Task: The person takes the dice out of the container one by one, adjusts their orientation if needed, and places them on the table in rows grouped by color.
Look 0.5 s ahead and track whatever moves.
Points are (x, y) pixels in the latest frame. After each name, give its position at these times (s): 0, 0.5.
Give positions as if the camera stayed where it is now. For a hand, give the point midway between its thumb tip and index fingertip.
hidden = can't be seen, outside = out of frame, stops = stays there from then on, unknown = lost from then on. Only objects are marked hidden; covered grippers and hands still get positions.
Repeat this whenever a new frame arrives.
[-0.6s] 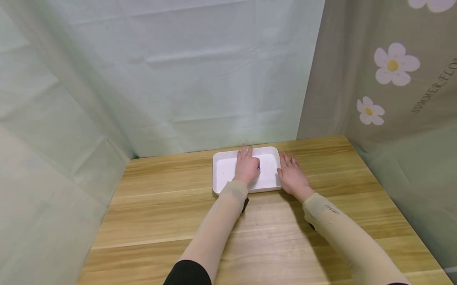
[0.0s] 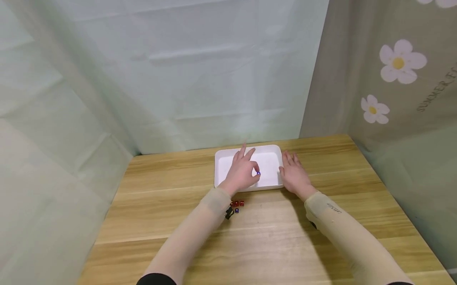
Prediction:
small blue die: (258, 173) (251, 189)
left hand: (250, 175) (242, 191)

